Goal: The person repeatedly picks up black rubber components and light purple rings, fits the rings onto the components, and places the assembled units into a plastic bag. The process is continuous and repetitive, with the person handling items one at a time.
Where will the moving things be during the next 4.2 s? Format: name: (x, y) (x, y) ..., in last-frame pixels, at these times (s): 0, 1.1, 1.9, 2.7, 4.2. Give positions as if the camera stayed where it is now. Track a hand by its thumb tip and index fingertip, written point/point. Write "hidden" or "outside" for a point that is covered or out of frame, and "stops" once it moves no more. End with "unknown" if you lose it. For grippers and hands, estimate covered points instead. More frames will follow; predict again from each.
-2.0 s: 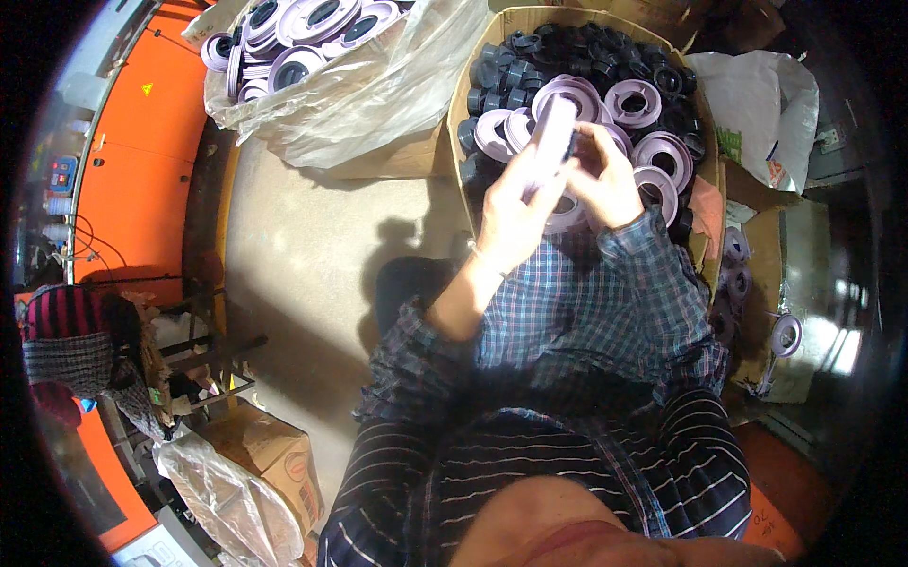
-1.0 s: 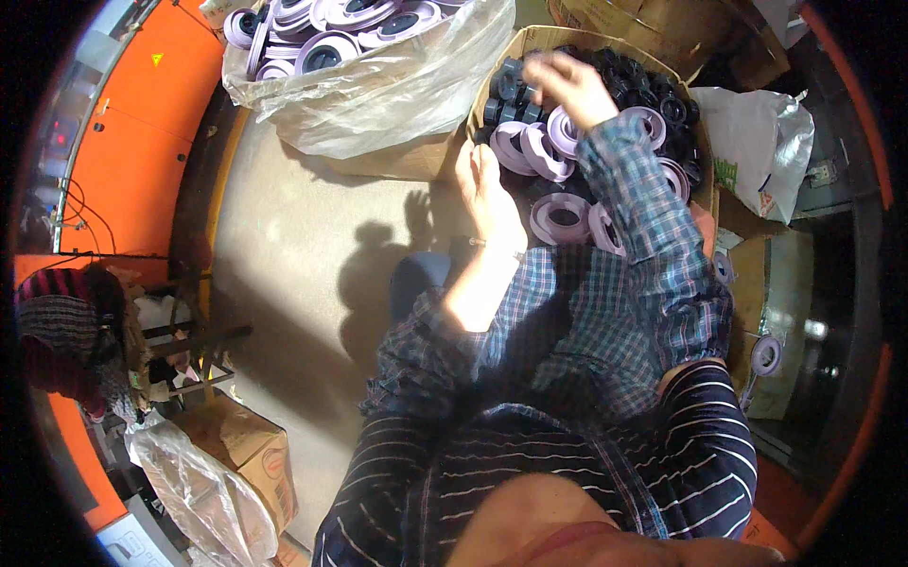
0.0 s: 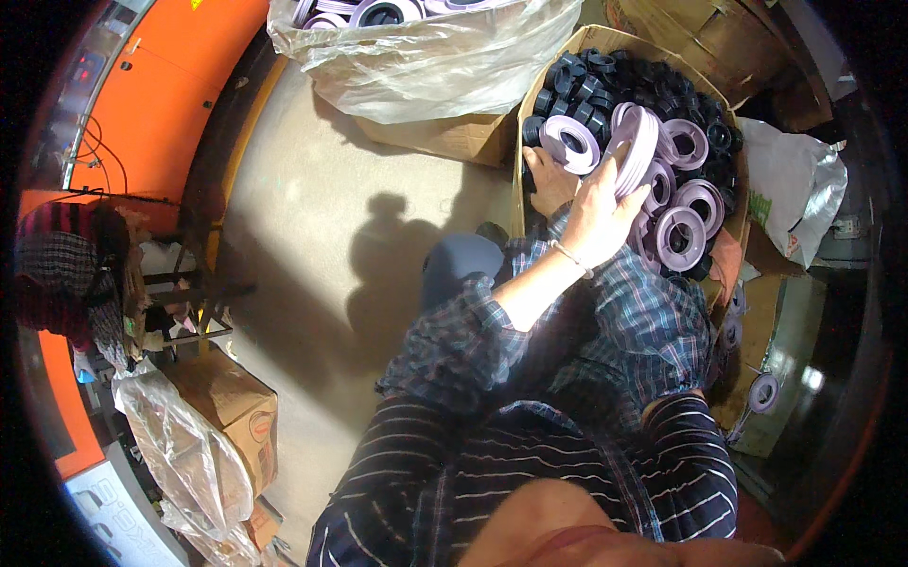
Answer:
light purple ring: (633, 149) (655, 182) (653, 181) (636, 73) hidden
black round cap: hidden (651, 186) (647, 188) (626, 65) hidden
light purple ring: hidden hidden hidden (656, 185) (633, 186)
left hand: (649, 189)/(628, 141) (638, 205)/(627, 171) (641, 211)/(631, 177) (558, 150)/(547, 134) (605, 164)/(610, 161)
right hand: (526, 195)/(537, 167) (632, 214)/(658, 174) (660, 193)/(655, 177) (678, 101)/(651, 95) (658, 197)/(652, 182)

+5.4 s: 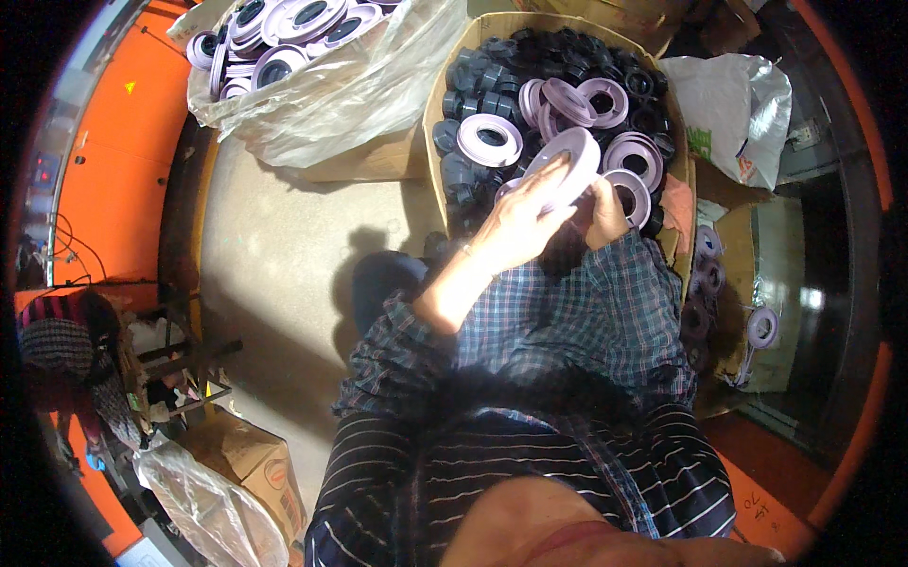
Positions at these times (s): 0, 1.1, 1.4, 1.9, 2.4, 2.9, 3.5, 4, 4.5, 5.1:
light purple ring: (562, 170) (549, 157) (583, 166) hidden hidden hidden hidden hidden hidden hidden
black round cap: (583, 207) (566, 161) (583, 163) hidden hidden hidden hidden hidden hidden hidden
light purple ring: (490, 139) (490, 139) (490, 139) (490, 139) (451, 142) (466, 142) (539, 151) (525, 166) (565, 157) (573, 140)
left hand: (569, 205)/(568, 158) (557, 190)/(547, 157) (569, 213)/(582, 163) (432, 145)/(419, 131) (459, 141)/(450, 131) (474, 141)/(475, 134) (544, 183)/(534, 147) (536, 177)/(534, 167) (560, 194)/(554, 153) (575, 180)/(561, 146)
right hand: (583, 168)/(565, 163) (570, 171)/(573, 152) (612, 161)/(582, 151) (474, 65)/(478, 62) (495, 148)/(493, 141) (540, 149)/(543, 143) (548, 176)/(560, 137) (540, 201)/(559, 150) (571, 166)/(571, 150) (609, 146)/(592, 138)

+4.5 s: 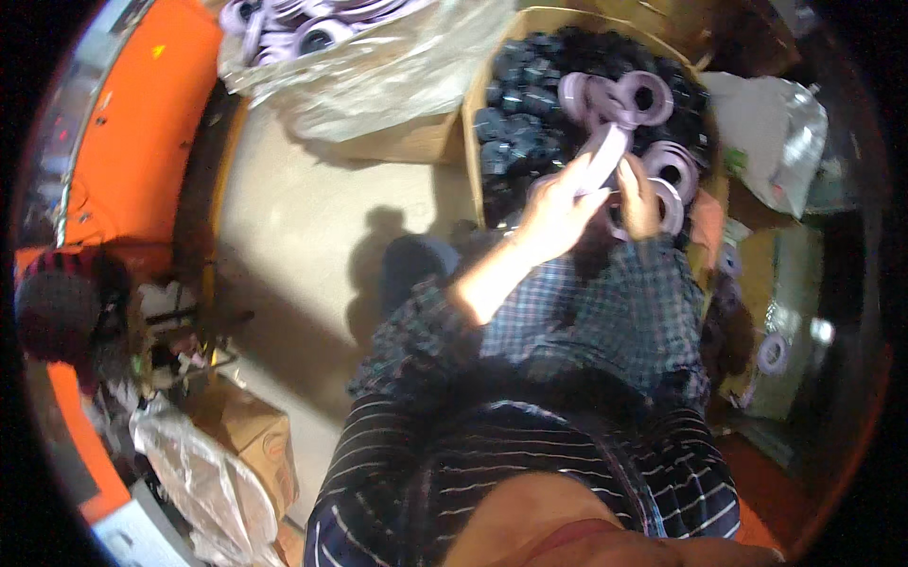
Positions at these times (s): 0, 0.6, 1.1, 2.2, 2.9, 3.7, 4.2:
light purple ring: (604, 159) (618, 142) (611, 148) (603, 153) stops
left hand: (601, 196)/(599, 154) (616, 183)/(606, 147) (610, 179)/(602, 149) (609, 184)/(593, 148) stops
right hand: (612, 169)/(611, 153) (648, 153)/(631, 143) (638, 165)/(645, 150) (631, 174)/(637, 155) stops

